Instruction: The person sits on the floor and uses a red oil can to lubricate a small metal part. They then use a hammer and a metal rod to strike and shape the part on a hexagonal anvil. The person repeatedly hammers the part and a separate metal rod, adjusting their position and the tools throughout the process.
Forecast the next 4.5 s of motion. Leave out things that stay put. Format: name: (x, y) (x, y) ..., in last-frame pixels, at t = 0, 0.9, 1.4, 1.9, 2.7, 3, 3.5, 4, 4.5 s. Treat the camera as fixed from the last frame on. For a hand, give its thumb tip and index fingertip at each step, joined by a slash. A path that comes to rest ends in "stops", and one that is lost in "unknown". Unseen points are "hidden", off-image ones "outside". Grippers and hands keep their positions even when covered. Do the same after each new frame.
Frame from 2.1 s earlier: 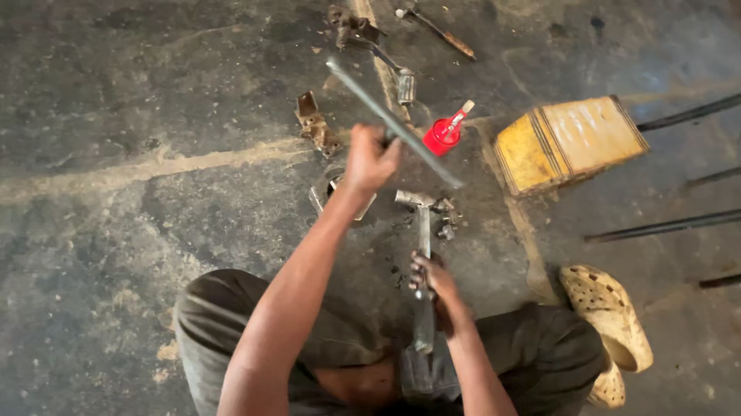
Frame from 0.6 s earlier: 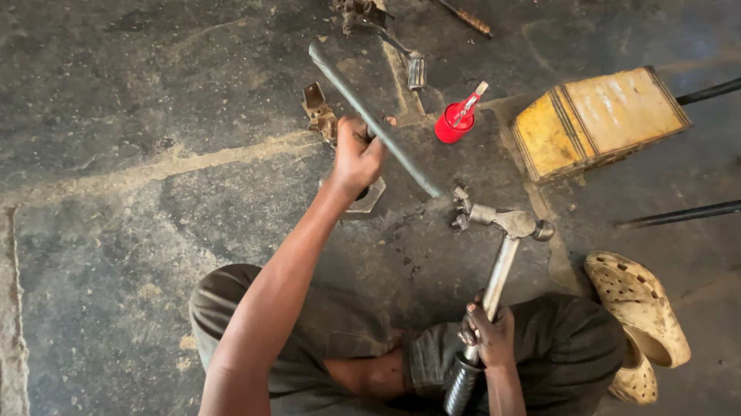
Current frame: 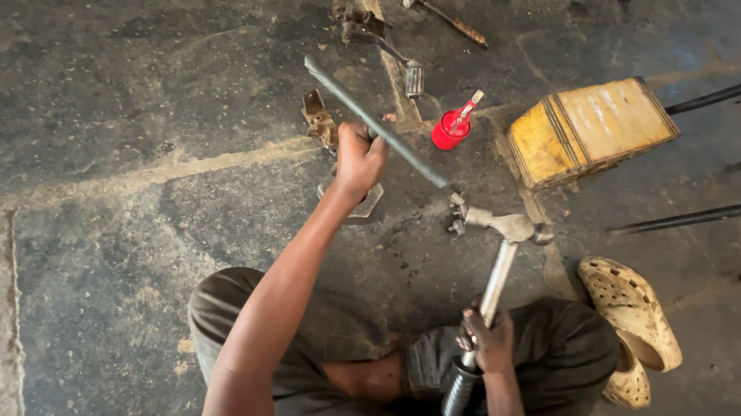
T-handle metal rod wrench: (375, 128) (385, 140) (389, 140) (391, 140) (402, 143) (404, 143) (401, 143) (394, 138) (392, 139)
large ball-peen hammer: (496, 283) (590, 268) (583, 272) (577, 275) (507, 184) (479, 177) (489, 168) (583, 186) (545, 204)
left hand: (385, 128)/(383, 149) (396, 141)/(390, 162) (405, 138)/(391, 161) (405, 140)/(395, 163) (413, 155)/(411, 154) (418, 156)/(410, 154) (412, 155)/(402, 158) (409, 151)/(398, 156) (408, 150)/(404, 152)
right hand: (468, 311)/(473, 304) (527, 306)/(538, 294) (523, 308)/(536, 296) (520, 311)/(530, 299) (483, 220)/(493, 208) (465, 213)/(470, 183) (476, 209)/(480, 186) (543, 233)/(553, 218) (514, 243)/(522, 229)

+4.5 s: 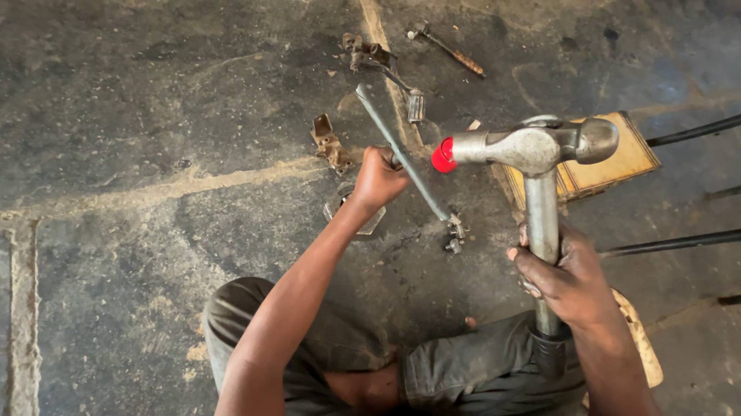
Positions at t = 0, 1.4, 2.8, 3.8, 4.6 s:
T-handle metal rod wrench: (399, 156) (384, 161) (398, 166) (401, 164) (319, 130)
large ball-peen hammer: (542, 220) (544, 234) (542, 234) (479, 195) (538, 276)
left hand: (415, 167)/(410, 169) (403, 171)/(403, 171) (410, 176)/(402, 179) (415, 180)/(406, 177) (348, 127)/(338, 147)
right hand: (513, 255)/(521, 243) (514, 262)/(522, 253) (509, 262)/(518, 252) (480, 236)/(486, 218) (512, 308)/(519, 299)

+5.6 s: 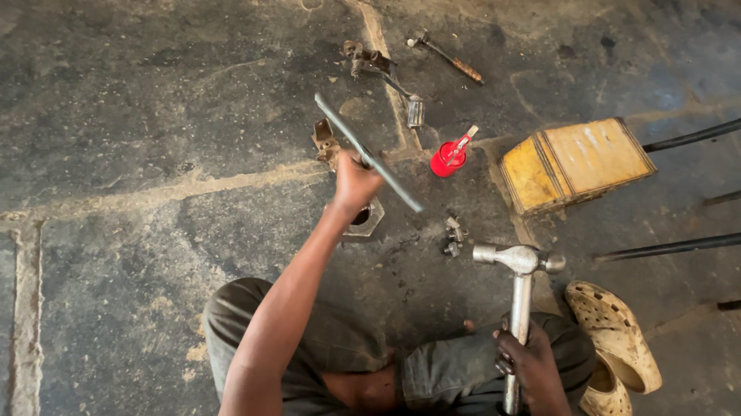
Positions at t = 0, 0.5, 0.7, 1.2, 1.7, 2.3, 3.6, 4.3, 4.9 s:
T-handle metal rod wrench: (365, 157) (393, 174) (400, 173) (404, 170) (373, 176) (233, 228) (217, 219) stops
large ball-peen hammer: (520, 312) (530, 252) (479, 218) (655, 168) (554, 243) (438, 258) (424, 240) stops
hexagonal nut anvil: (361, 216) (361, 216) (361, 216) (361, 216) (361, 216) (361, 216) (361, 233) (379, 267) (377, 254)
small metal joint part: (350, 205) (350, 205) (350, 205) (350, 205) (350, 205) (350, 205) (350, 205) (350, 205) (380, 242)
left hand: (390, 163)/(387, 169) (413, 183)/(405, 187) (413, 186)/(413, 179) (415, 179)/(409, 180) (394, 175)/(392, 172) (179, 222)/(187, 232) (204, 208)/(166, 222) (281, 196)/(273, 190) (330, 229)/(320, 212)
right hand: (496, 336)/(502, 330) (501, 279)/(511, 273) (470, 252)/(471, 233) (505, 222)/(512, 189) (530, 278)/(535, 270) (427, 257)/(426, 256) (387, 267)/(377, 253) (394, 318)/(388, 293) (406, 262)/(398, 243)

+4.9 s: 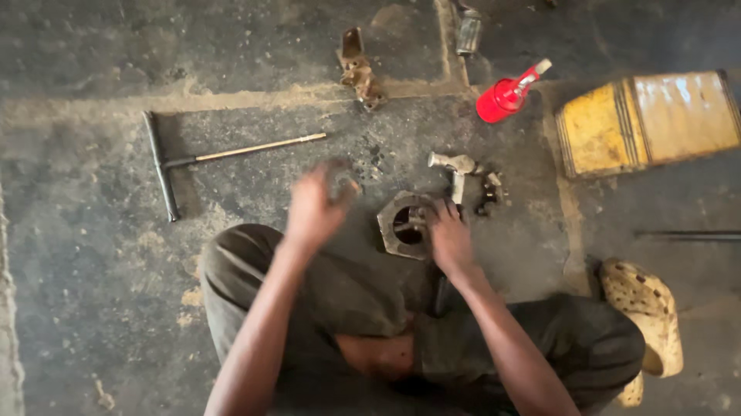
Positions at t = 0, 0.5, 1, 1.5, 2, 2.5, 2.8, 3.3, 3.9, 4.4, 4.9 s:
hexagonal nut anvil: (409, 225) (403, 215) (396, 201) (396, 172) (396, 176) (427, 193) (403, 193) (368, 207) (392, 154) (411, 159) (400, 178)
small metal joint part: (418, 216) (535, 240) (553, 224) (552, 216) (544, 236) (548, 228) (552, 227) (555, 213) (535, 216) (531, 221) (513, 241)
short metal pin: hidden hidden hidden hidden hidden hidden hidden (480, 180) (480, 180) (480, 180) (447, 213)
left hand: (354, 189)/(344, 166) (379, 240)/(390, 226) (351, 239)/(372, 209) (362, 223)/(368, 184) (391, 216)/(379, 191) (415, 217)/(406, 191) (390, 237)/(389, 203) (371, 251)/(345, 223) (397, 193)/(368, 171) (406, 201)/(395, 166) (367, 234)/(360, 218)
right hand: (433, 229)/(426, 207) (506, 240)/(480, 226) (515, 231)/(493, 219) (506, 231)/(486, 223) (497, 239)/(480, 227) (501, 236)/(483, 228) (501, 237)/(485, 228) (501, 243)/(488, 229) (486, 249)/(475, 237) (486, 249)/(476, 235) (477, 238)/(468, 226)

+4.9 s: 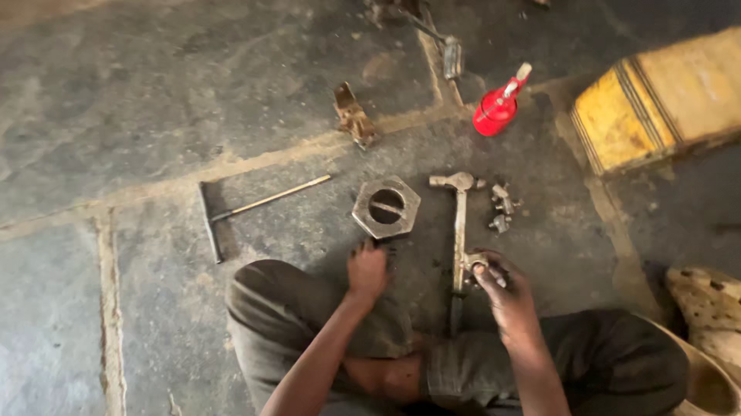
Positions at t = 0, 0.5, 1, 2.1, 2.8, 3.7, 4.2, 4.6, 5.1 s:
small metal joint part: (476, 266) hidden hidden (453, 303) (438, 300) (404, 266) (384, 268) stops
small metal cross joint part: (504, 199) (504, 199) (504, 199) (504, 199) (504, 199) (504, 199) (532, 198) (553, 197) (478, 202)
short metal pin: (410, 240) (393, 269) (258, 336) outside (336, 270) (333, 236) hidden hidden hidden
left hand: (388, 265)/(381, 250) (409, 251)/(410, 247) (333, 297)/(344, 274) outside/(452, 401) (338, 252)/(363, 240) (335, 214)/(342, 218) (329, 221)/(319, 225) (332, 217)/(298, 241) (344, 209)/(323, 208)
right hand: (477, 266)/(473, 254) (414, 249)/(408, 237) (416, 273)/(414, 256) (456, 309)/(454, 285) (443, 307)/(440, 293) (408, 274)/(410, 258) (523, 205)/(518, 196) (545, 206)/(559, 186) (478, 217)/(487, 177)

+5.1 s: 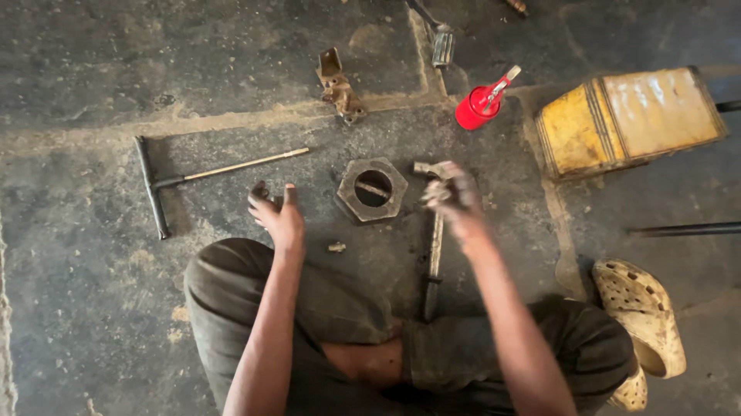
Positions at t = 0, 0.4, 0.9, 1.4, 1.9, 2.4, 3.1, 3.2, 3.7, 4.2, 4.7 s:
small metal cross joint part: (438, 192) (391, 180) (383, 182) (381, 184) (380, 183) (374, 181) (390, 209) (387, 209) (368, 216) (390, 217) (383, 184)
left hand: (290, 187)/(261, 183) (302, 189)/(278, 184) (304, 185)/(287, 180) (306, 186)/(295, 181) (307, 185)/(298, 180) (309, 185)/(303, 181) (339, 194)/(334, 180) (360, 215)/(347, 187) (361, 233)/(355, 201) (322, 188)/(321, 185) (315, 185)/(319, 185)
right hand: (434, 206)/(443, 170) (390, 193)/(393, 171) (385, 189)/(385, 177) (384, 186)/(384, 177) (388, 195)/(396, 170) (371, 193)/(376, 172) (407, 208)/(387, 202) (403, 209)/(384, 201) (383, 228)/(384, 201) (390, 227)/(388, 211) (384, 190)/(386, 171)

